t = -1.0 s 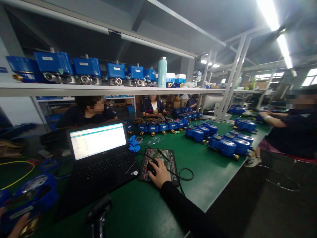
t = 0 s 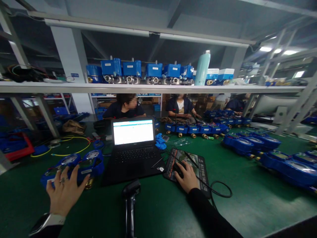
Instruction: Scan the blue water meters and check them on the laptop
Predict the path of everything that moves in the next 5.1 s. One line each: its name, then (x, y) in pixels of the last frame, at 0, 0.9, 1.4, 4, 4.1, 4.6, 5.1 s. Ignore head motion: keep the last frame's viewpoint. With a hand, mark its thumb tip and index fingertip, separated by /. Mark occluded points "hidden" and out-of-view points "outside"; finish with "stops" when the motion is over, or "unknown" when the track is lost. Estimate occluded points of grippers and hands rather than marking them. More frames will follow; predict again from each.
blue water meter: (286, 170) hidden hidden (197, 177) (165, 191) (81, 230) (88, 220)
black wired mouse: (179, 169) (180, 170) (180, 169) hidden hidden (179, 176) (179, 165)
left hand: (85, 175)/(76, 166) (85, 175)/(76, 167) (86, 177)/(77, 167) (124, 227)/(130, 205) (113, 223)/(125, 203) outside/(65, 230) (57, 231)/(66, 224)
right hand: (176, 171)/(176, 163) (177, 172)/(177, 164) (176, 172)/(177, 164) (205, 167)/(191, 170) (171, 175)/(160, 180) (98, 199)/(92, 216) (173, 166)/(175, 158)

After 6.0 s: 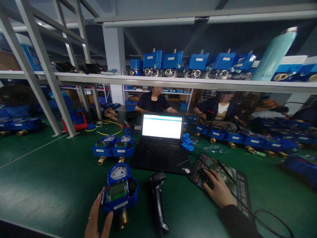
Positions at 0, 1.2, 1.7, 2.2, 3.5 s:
black barcode scanner: (158, 196) (158, 196) (158, 196) (153, 201) outside
black wired mouse: (208, 177) (207, 177) (206, 178) (209, 184) (209, 184)
left hand: (107, 210)/(101, 194) (108, 210)/(102, 194) (108, 211)/(101, 195) (116, 207)/(101, 190) (118, 208)/(105, 190)
right hand: (205, 180)/(203, 170) (204, 180)/(203, 170) (204, 180)/(202, 170) (156, 206)/(161, 183) outside

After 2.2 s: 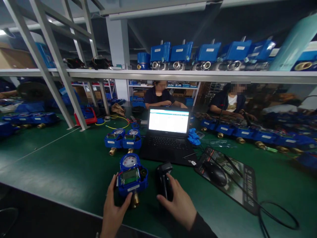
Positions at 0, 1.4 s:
black barcode scanner: (164, 183) (154, 229)
right hand: (164, 191)/(168, 172) outside/(157, 219)

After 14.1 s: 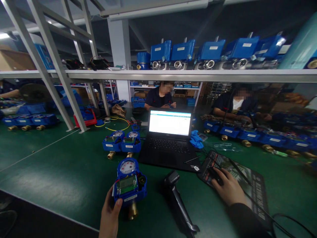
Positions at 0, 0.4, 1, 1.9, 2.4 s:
black barcode scanner: (176, 198) (176, 198) (176, 198) (176, 198) (176, 205)
black wired mouse: (216, 176) (216, 176) (216, 176) (215, 175) (219, 184)
right hand: (213, 177)/(214, 168) (213, 177)/(213, 168) (213, 177)/(213, 168) (212, 175)/(213, 165) (173, 217)/(172, 197)

